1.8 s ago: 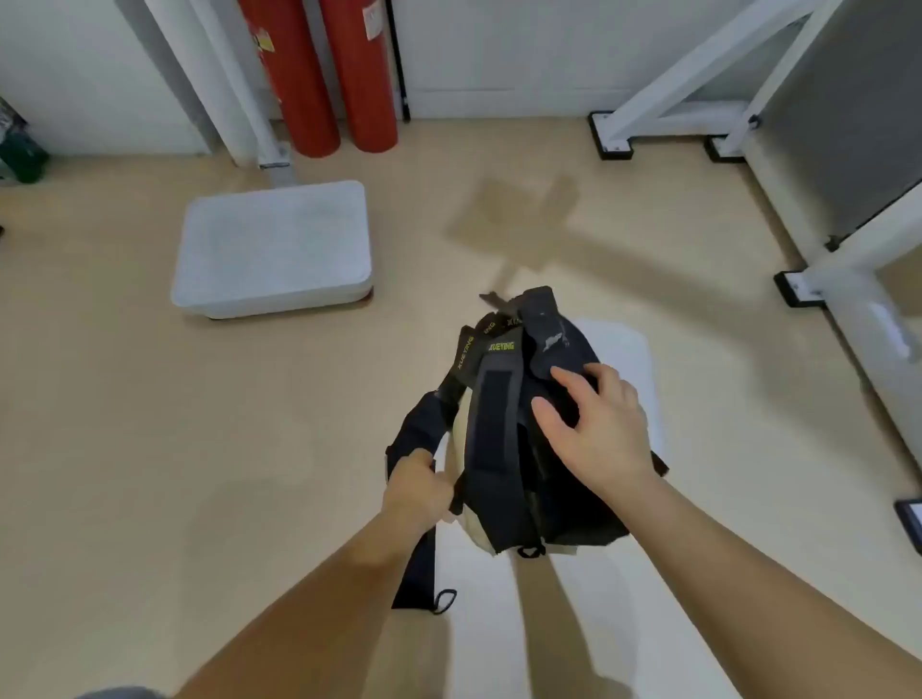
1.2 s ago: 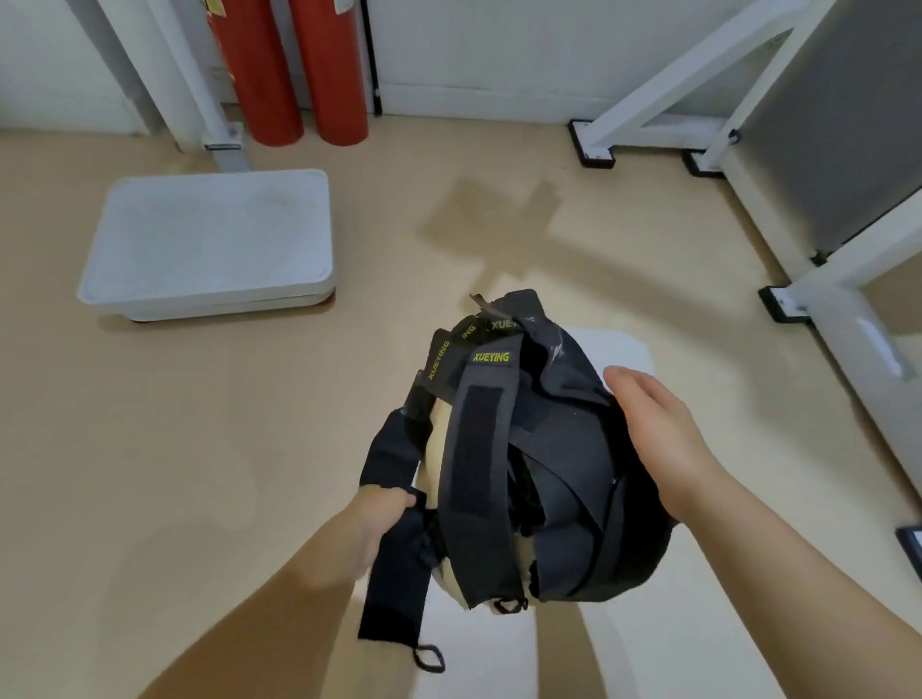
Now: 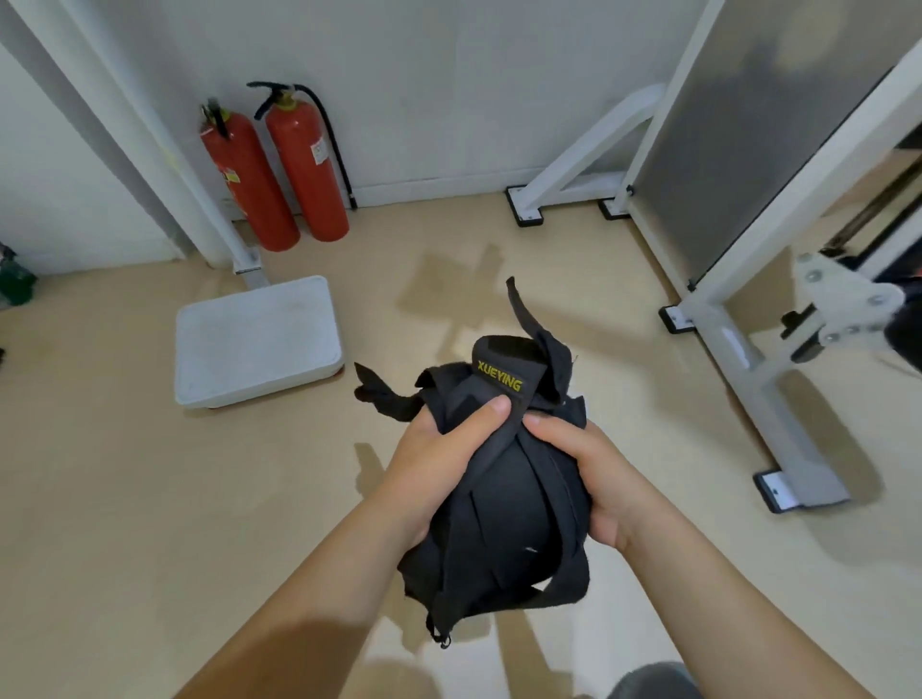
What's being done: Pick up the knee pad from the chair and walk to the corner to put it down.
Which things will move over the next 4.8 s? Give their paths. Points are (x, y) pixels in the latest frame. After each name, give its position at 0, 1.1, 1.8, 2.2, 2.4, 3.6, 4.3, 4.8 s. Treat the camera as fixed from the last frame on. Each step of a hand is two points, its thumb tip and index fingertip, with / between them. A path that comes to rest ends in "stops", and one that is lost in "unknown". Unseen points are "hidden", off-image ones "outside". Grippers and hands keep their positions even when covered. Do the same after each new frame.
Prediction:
bundle of black knee pads: (501, 497) hidden hidden hidden hidden outside outside outside

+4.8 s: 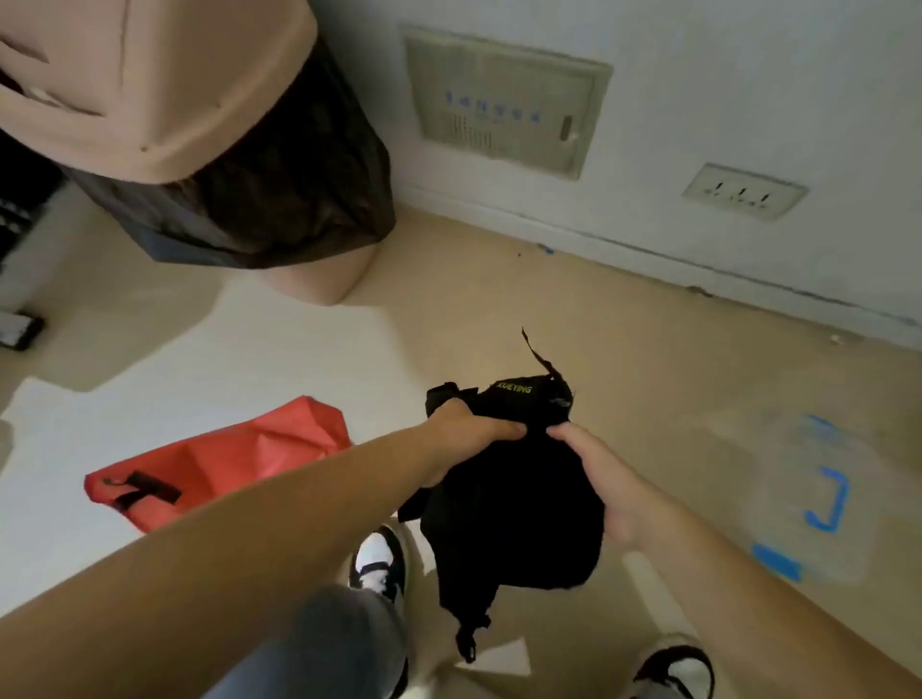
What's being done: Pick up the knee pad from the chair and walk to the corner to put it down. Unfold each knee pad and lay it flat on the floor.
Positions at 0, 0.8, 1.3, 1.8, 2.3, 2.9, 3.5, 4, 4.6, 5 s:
bundle of black knee pads: (509, 497) (478, 434) (481, 442) (480, 430) (485, 437) (483, 444) (481, 446) (480, 431) (481, 449) (484, 451)
black XTEP wrap: hidden hidden hidden (494, 388) (517, 430) (519, 444) (522, 437) (535, 459) (543, 464) (543, 464)
left hand: (536, 429)/(501, 426) (427, 389)/(423, 372) (454, 396)/(449, 401) (446, 396)/(449, 398) (457, 448)/(460, 426) (462, 418)/(448, 431) (448, 420)/(454, 422) (473, 472)/(472, 470) (439, 419)/(435, 415) (422, 402)/(448, 427)
right hand: (542, 428)/(526, 455) (473, 403)/(493, 378) (476, 408)/(500, 392) (499, 403)/(488, 388) (489, 402)/(490, 410) (493, 422)/(485, 405) (483, 409)/(479, 414) (471, 396)/(484, 408) (476, 390)/(493, 402) (474, 417)/(475, 413)

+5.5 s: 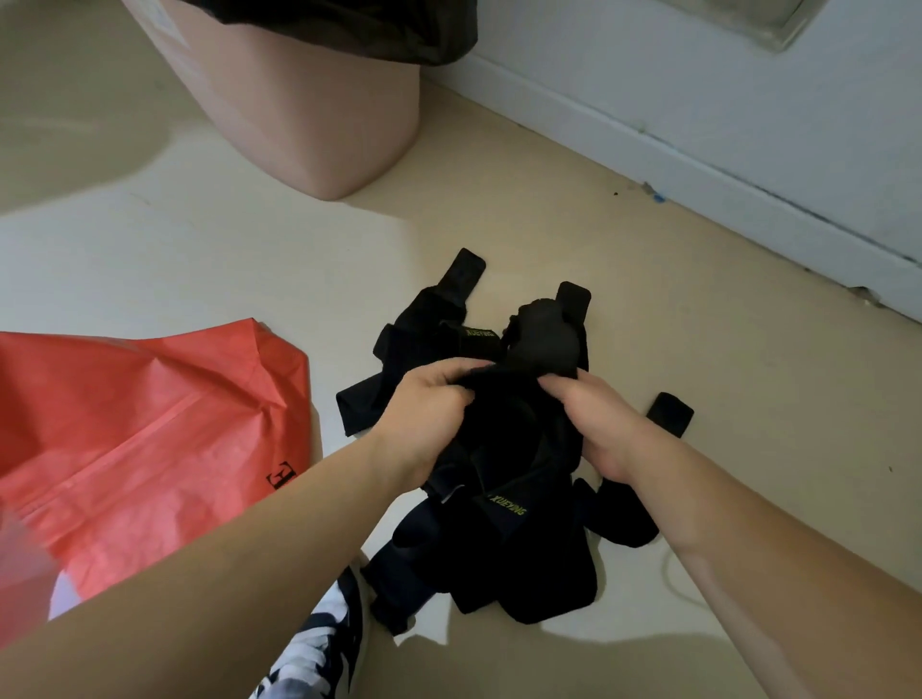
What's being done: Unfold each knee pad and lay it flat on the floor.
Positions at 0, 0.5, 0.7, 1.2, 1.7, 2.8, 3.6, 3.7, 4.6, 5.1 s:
bundle of black knee pads: (497, 461) (521, 510) hidden hidden hidden hidden hidden hidden hidden hidden
black XUEYING wrap with loop: hidden hidden hidden (517, 445) (581, 444) hidden hidden hidden hidden hidden
left hand: (467, 400)/(499, 368) (533, 399)/(537, 382) (556, 437)/(538, 406) (544, 476)/(558, 444) (613, 499)/(597, 414) unknown
right hand: (535, 372)/(527, 374) (560, 406)/(572, 446) (582, 421)/(574, 420) (557, 377)/(529, 407) (614, 520)/(600, 481) unknown

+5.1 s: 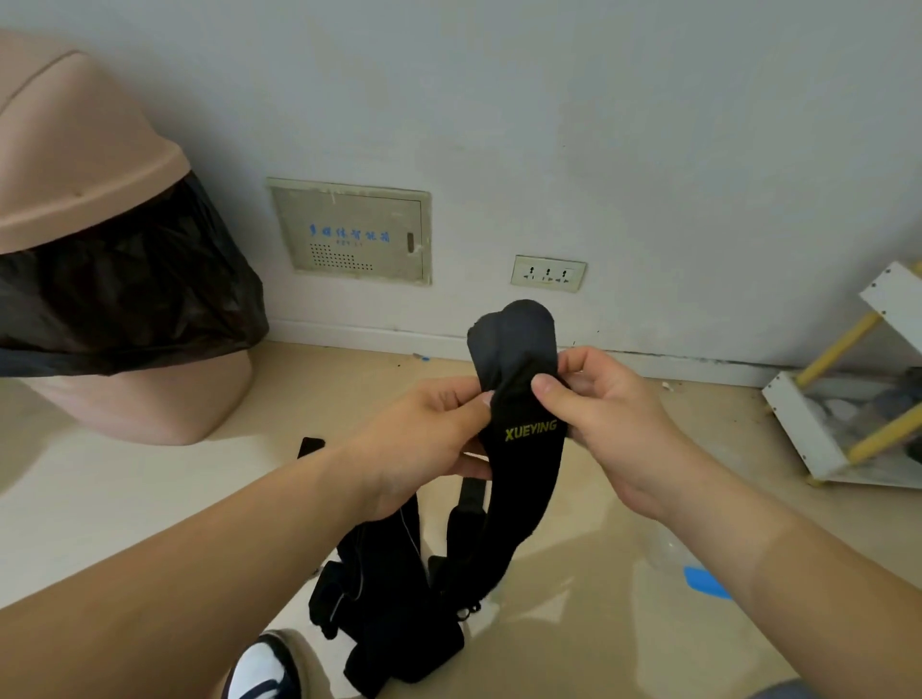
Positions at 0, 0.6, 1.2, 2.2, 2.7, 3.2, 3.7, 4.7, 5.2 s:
black XUEYING wrap with loop: (521, 440) (523, 448) (513, 455) (615, 472) (616, 528) (586, 495) (577, 502) (597, 506) (534, 464)
left hand: (501, 395)/(529, 410) (496, 398)/(530, 409) (485, 401)/(523, 413) (609, 464)/(617, 454) (613, 500)/(614, 509) (587, 505)/(580, 505) (562, 563)/(546, 512) (578, 569)/(577, 541) (495, 561)/(499, 553)
right hand: (534, 384)/(540, 381) (533, 383)/(526, 380) (529, 391)/(500, 389) (668, 362)/(638, 383) (627, 476)/(620, 466) (605, 425)/(616, 412) (627, 515)/(643, 492) (614, 561)/(620, 564) (502, 511)/(517, 513)

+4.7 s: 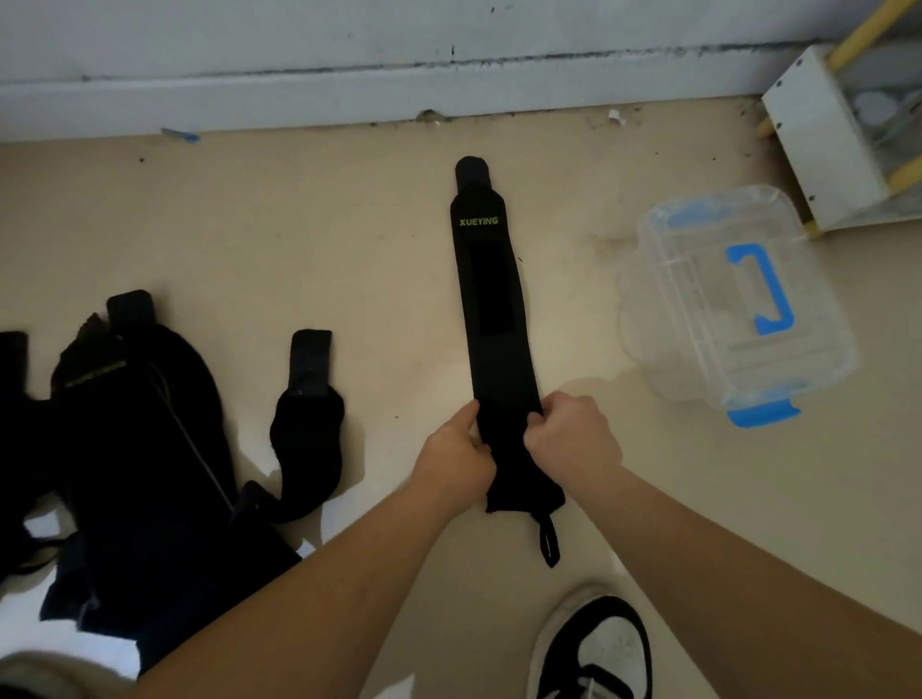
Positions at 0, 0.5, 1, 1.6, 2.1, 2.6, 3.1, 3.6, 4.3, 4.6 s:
bundle of black knee pads: (144, 490) (144, 490) (144, 490) (101, 489) (112, 479) (110, 513) (18, 555) outside stops
black XUEYING wrap with loop: (498, 353) (381, 317) stops
black XTEP wrap: (307, 444) (307, 444) (259, 481) (251, 442) (233, 430) (208, 506) (194, 553) stops
black XUEYING wrap: hidden hidden hidden hidden (71, 431) (76, 431) (132, 439) (114, 443) (143, 462) (128, 499)
left hand: (479, 444)/(478, 398) (329, 488)/(344, 463) (222, 555)/(226, 550) (154, 531)/(178, 515) (94, 502)/(98, 479) (80, 445)/(54, 422) (85, 501)/(108, 489) (26, 452)/(27, 456) (20, 486)/outside (45, 502)/(21, 498)
right hand: (532, 419)/(542, 417) (288, 441)/(340, 418) (297, 472)/(324, 500) (250, 403)/(243, 419) (229, 325)/(239, 328) (166, 382)/(165, 387) (185, 398)/(170, 384) (158, 382)/(126, 392) (105, 374)/(79, 409) (94, 448)/(127, 389)

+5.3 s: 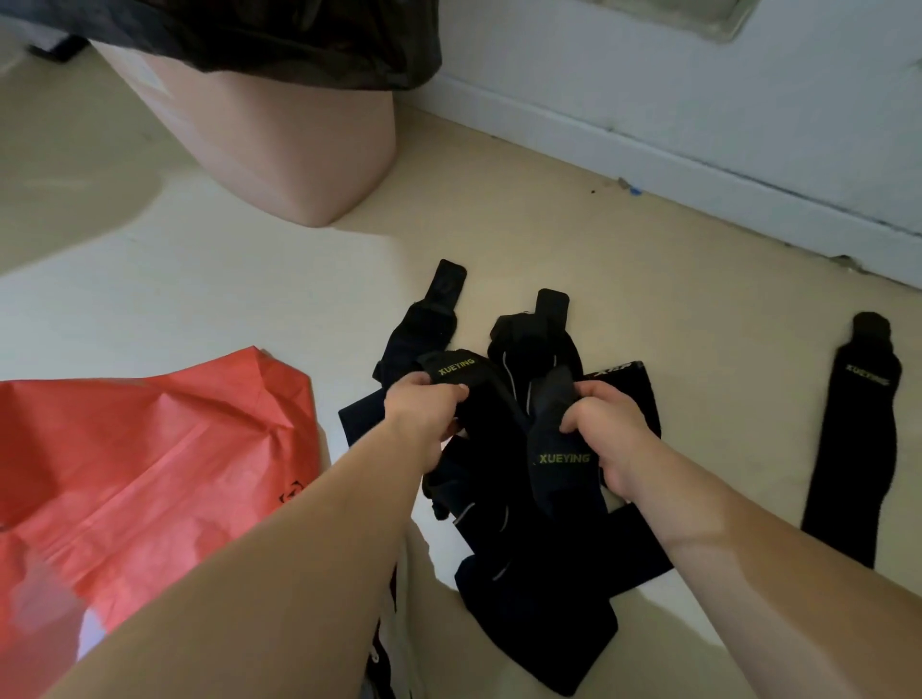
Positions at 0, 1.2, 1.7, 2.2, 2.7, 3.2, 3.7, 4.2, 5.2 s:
bundle of black knee pads: (483, 476) (483, 476) (483, 476) (483, 476) (483, 476) (483, 476) (483, 476) (499, 400) (573, 660)
black XUEYING wrap: (555, 476) (537, 439) (550, 444) (557, 454) (548, 452) (532, 454) (577, 481) (542, 541) (850, 591)
left hand: (465, 390)/(439, 377) (522, 387)/(509, 384) (495, 366)/(466, 369) (491, 417)/(510, 397) (503, 437)/(490, 402) (451, 397)/(487, 392) (588, 439)/(560, 439) (527, 544)/(547, 529) (891, 405)/outside
right hand: (567, 431)/(552, 392) (539, 351)/(531, 365) (577, 370)/(556, 350) (592, 398)/(561, 361) (569, 411)/(579, 359) (578, 394)/(580, 365) (594, 421)/(570, 390) (596, 364)/(587, 351) outside

